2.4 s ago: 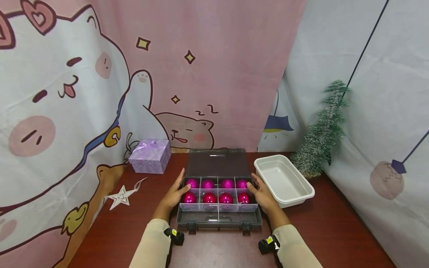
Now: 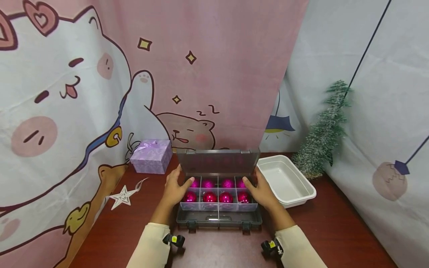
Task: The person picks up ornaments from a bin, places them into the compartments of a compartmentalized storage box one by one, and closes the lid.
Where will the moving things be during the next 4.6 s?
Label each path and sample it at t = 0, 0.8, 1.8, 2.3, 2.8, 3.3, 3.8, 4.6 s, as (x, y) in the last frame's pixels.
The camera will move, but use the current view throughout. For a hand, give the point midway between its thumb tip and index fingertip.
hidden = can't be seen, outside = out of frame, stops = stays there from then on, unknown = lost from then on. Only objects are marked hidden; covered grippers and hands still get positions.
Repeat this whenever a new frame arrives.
left hand: (191, 172) (187, 181) (189, 202) (192, 207) (196, 214) (195, 217) (195, 216) (196, 214)
right hand: (251, 169) (259, 180) (258, 203) (256, 209) (256, 216) (255, 220) (255, 219) (254, 217)

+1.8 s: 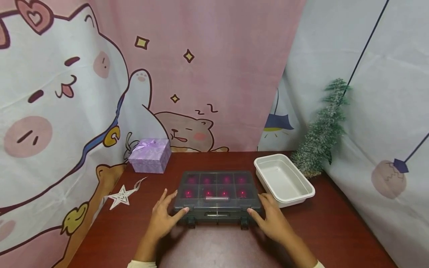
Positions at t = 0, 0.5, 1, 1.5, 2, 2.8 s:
left hand: (187, 201) (191, 206) (195, 214) (193, 217) (194, 215) (195, 214)
right hand: (257, 202) (255, 208) (254, 215) (254, 219) (254, 218) (253, 216)

